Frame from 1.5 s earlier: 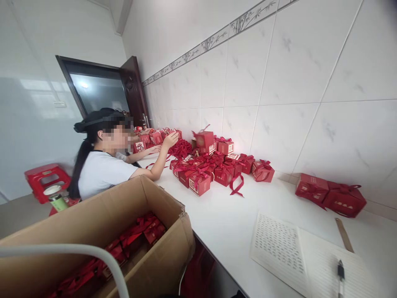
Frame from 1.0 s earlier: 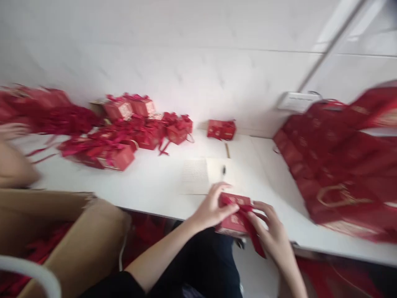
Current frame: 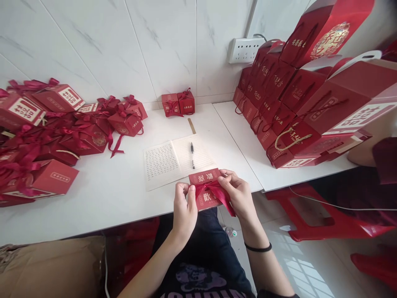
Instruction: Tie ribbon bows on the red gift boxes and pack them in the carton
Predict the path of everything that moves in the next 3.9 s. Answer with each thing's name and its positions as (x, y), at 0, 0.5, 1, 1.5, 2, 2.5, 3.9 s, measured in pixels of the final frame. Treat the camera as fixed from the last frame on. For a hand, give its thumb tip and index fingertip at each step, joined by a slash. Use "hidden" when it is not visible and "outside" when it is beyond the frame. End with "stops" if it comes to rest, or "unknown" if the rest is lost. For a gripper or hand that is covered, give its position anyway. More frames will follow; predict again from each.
red gift box with gold characters and bow: (207, 190) (211, 188) (209, 187) (213, 187) (215, 189) (211, 189) outside
left hand: (191, 185)/(190, 193) (198, 181)/(194, 192) (196, 179)/(193, 184) (210, 183)/(211, 186) (210, 182)/(210, 185) (210, 193)/(210, 176) unknown
right hand: (219, 176)/(223, 188) (211, 196)/(215, 180) (211, 207)/(203, 204) (213, 214)/(204, 210) (220, 241)/(211, 237) (217, 195)/(222, 165) outside/(97, 219)

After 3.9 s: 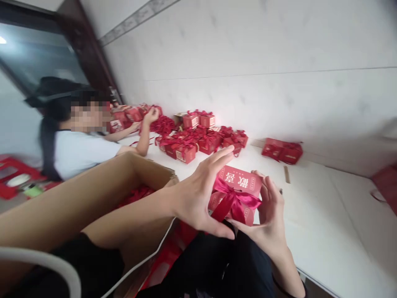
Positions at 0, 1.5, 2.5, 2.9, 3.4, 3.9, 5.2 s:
clear pen with black grip: (280, 196) (280, 196) (280, 192) (280, 189) (250, 173) (252, 181) (255, 183)
open lined notebook: (261, 189) (261, 189) (261, 189) (257, 186) (256, 184) (254, 181) (250, 179)
right hand: (231, 217)/(267, 178) (238, 243)/(240, 244) (277, 193)/(281, 191) (285, 188)/(280, 185) (250, 175)/(254, 182) (242, 184)/(249, 190) (247, 188)/(254, 193)

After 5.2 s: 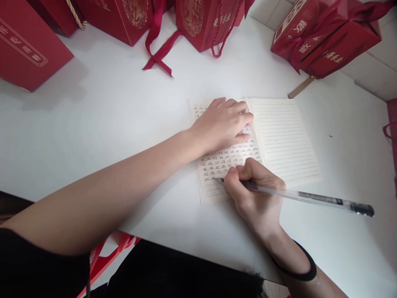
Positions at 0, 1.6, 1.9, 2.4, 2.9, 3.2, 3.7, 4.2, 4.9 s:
red gift box with bow and cord handles: (207, 19) outside (295, 215) (263, 222) (328, 280) (320, 273) (305, 263) (298, 251) (294, 254)
clear pen with black grip: (295, 195) (290, 149) stops
left hand: (252, 135)/(249, 132) outside unknown
right hand: (235, 168)/(256, 191) (296, 211)/(277, 200) (296, 220)/(279, 199) unknown

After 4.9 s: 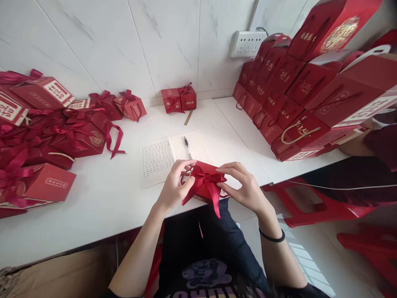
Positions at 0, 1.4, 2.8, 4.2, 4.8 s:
left hand: (192, 176)/(198, 164) (192, 172)/(189, 185) (196, 175)/(206, 180) (207, 179)/(208, 180) (208, 178)/(207, 181)
right hand: (219, 182)/(215, 171) (223, 171)/(226, 185) (208, 196)/(203, 201) (224, 198)/(230, 214) (227, 201)/(235, 217)

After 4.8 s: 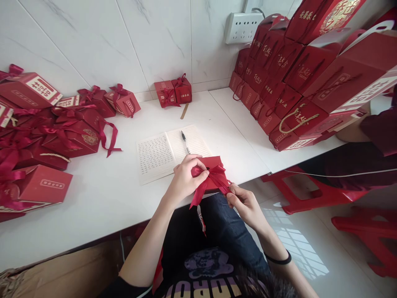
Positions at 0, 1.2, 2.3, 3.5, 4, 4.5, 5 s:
left hand: (207, 171)/(206, 174) (207, 170)/(207, 173) (193, 163)/(186, 163) (197, 165)/(193, 180) (199, 164)/(191, 179) stops
right hand: (227, 192)/(235, 207) (194, 199)/(194, 214) (215, 167)/(217, 163) (226, 161)/(232, 175) (219, 188)/(208, 172) (204, 191)/(196, 185) (215, 190)/(199, 185)

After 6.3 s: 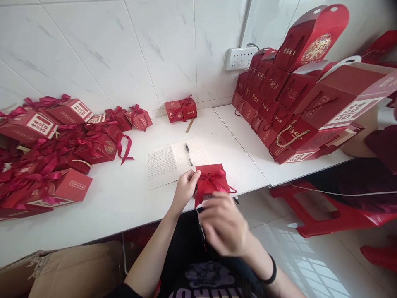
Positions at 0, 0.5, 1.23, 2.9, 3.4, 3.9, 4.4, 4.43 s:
red gift box with bow and cord handles: (212, 182) (218, 178) (241, 198) outside hidden hidden hidden hidden
clear pen with black grip: (189, 154) (189, 154) (189, 154) (189, 154) (191, 171) (215, 178) (198, 199) (198, 198)
open lined notebook: (176, 163) (176, 163) (176, 163) (176, 163) (176, 163) (176, 163) (192, 174) (192, 174)
left hand: (200, 170)/(192, 183) (209, 179)/(207, 181) (236, 227)/(247, 226) outside unknown
right hand: (206, 224)/(200, 227) (215, 193)/(231, 160) (234, 209)/(273, 167) unknown

